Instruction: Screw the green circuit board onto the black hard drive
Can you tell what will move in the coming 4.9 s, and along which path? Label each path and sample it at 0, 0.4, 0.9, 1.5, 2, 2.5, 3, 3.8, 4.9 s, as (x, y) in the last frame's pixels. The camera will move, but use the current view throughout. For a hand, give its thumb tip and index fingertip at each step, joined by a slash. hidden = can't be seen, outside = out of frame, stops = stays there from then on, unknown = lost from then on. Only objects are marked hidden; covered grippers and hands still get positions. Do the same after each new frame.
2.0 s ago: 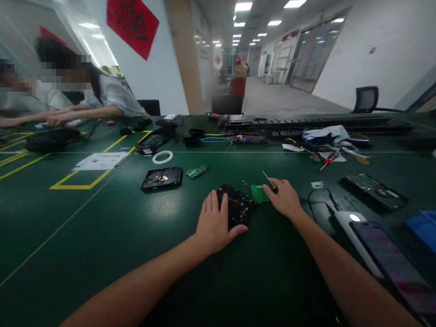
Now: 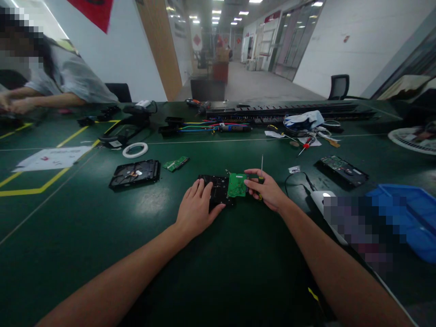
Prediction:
green circuit board: (237, 185) (237, 186) (236, 186) (229, 190) stops
black and yellow screwdriver: (261, 178) (259, 180) (259, 179) (253, 183) (252, 181) (251, 181) (252, 181) (249, 183) (248, 184)
left hand: (224, 205)/(214, 185) (227, 204)/(217, 184) (221, 207)/(222, 187) (222, 205)/(222, 187) (222, 204)/(222, 189) (222, 206)/(224, 192) stops
right hand: (245, 183)/(247, 174) (245, 185)/(245, 175) (245, 185)/(245, 175) (238, 189)/(239, 179) (238, 187)/(239, 179) (238, 188)/(238, 176) (241, 186)/(241, 178) (236, 198)/(240, 180) (238, 191)/(238, 179)

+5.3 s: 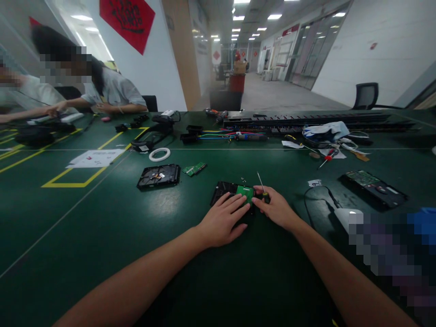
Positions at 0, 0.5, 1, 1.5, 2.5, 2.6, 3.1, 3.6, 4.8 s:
black hard drive: (232, 197) (231, 196) (229, 197) (230, 188) (230, 187) (231, 190) stops
black and yellow screwdriver: (264, 193) (265, 192) (264, 192) (262, 191) (264, 187) (264, 187) (266, 186) (267, 186) (278, 182)
left hand: (247, 227)/(256, 207) (246, 224)/(254, 209) (249, 227)/(251, 208) (233, 212)/(242, 202) (242, 192)/(241, 192) (243, 181)/(245, 181) (243, 183)/(248, 179) (247, 184)/(250, 182) (255, 185)/(260, 185)
right hand: (255, 199)/(254, 187) (255, 198)/(255, 191) (255, 197)/(256, 201) (258, 194)/(262, 186) (264, 191)/(263, 184) (265, 191)/(263, 184) (266, 190)/(265, 183) (266, 189)/(266, 182) (276, 185)/(280, 175)

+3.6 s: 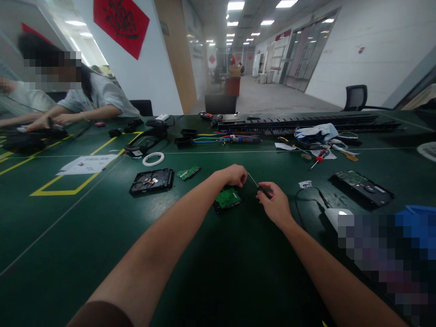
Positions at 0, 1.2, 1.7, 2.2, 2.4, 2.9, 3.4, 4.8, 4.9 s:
black and yellow screwdriver: (260, 189) (271, 184) (270, 184) (271, 184) (272, 184) (272, 187) stops
left hand: (241, 187)/(244, 185) (249, 188)/(254, 187) (247, 190)/(249, 190) (249, 192)/(252, 192) (249, 187)/(251, 188) (258, 187)/(258, 184) (258, 187)/(259, 184) (251, 192)/(254, 189) (252, 189)/(253, 186)
right hand: (259, 191)/(259, 185) (269, 187)/(272, 178) (267, 187)/(271, 178) (268, 188)/(273, 178) (268, 189)/(272, 179) (261, 188)/(259, 187) (260, 188)/(260, 188) (264, 185)/(264, 187) (264, 185)/(264, 188)

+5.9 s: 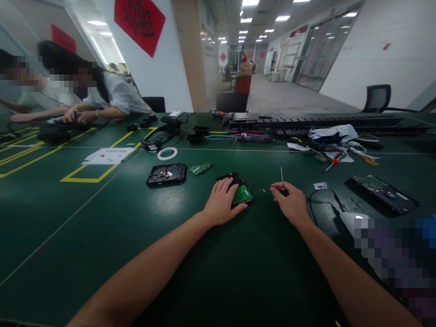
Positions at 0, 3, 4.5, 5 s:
black hard drive: (234, 190) (235, 190) (238, 197) (239, 198)
black and yellow screwdriver: (283, 188) (281, 188) (267, 197) (268, 198)
small silver screw: (270, 188) (269, 187) (256, 200) (256, 200)
left hand: (247, 206)/(241, 185) (231, 179)/(225, 172) (248, 220)/(235, 189) (248, 219)/(236, 189)
right hand: (273, 188)/(272, 187) (272, 189)/(272, 188) (259, 203)/(259, 203) (258, 203)/(258, 203)

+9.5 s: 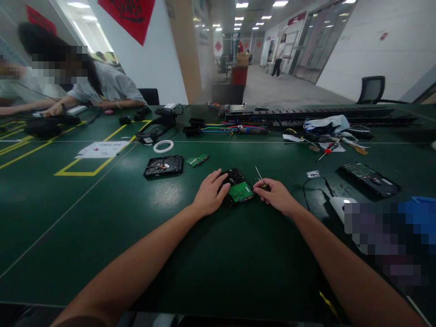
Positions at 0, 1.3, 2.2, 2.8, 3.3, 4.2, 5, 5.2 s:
black and yellow screwdriver: (264, 183) (255, 186) (236, 192) (237, 192) (238, 191) stops
small silver screw: (253, 188) (246, 191) (231, 199) stops
left hand: (230, 187)/(230, 176) (228, 199)/(227, 186) (227, 200)/(232, 189) stops
right hand: (256, 190)/(255, 189) (249, 194)/(248, 194) (235, 199)/(234, 202) stops

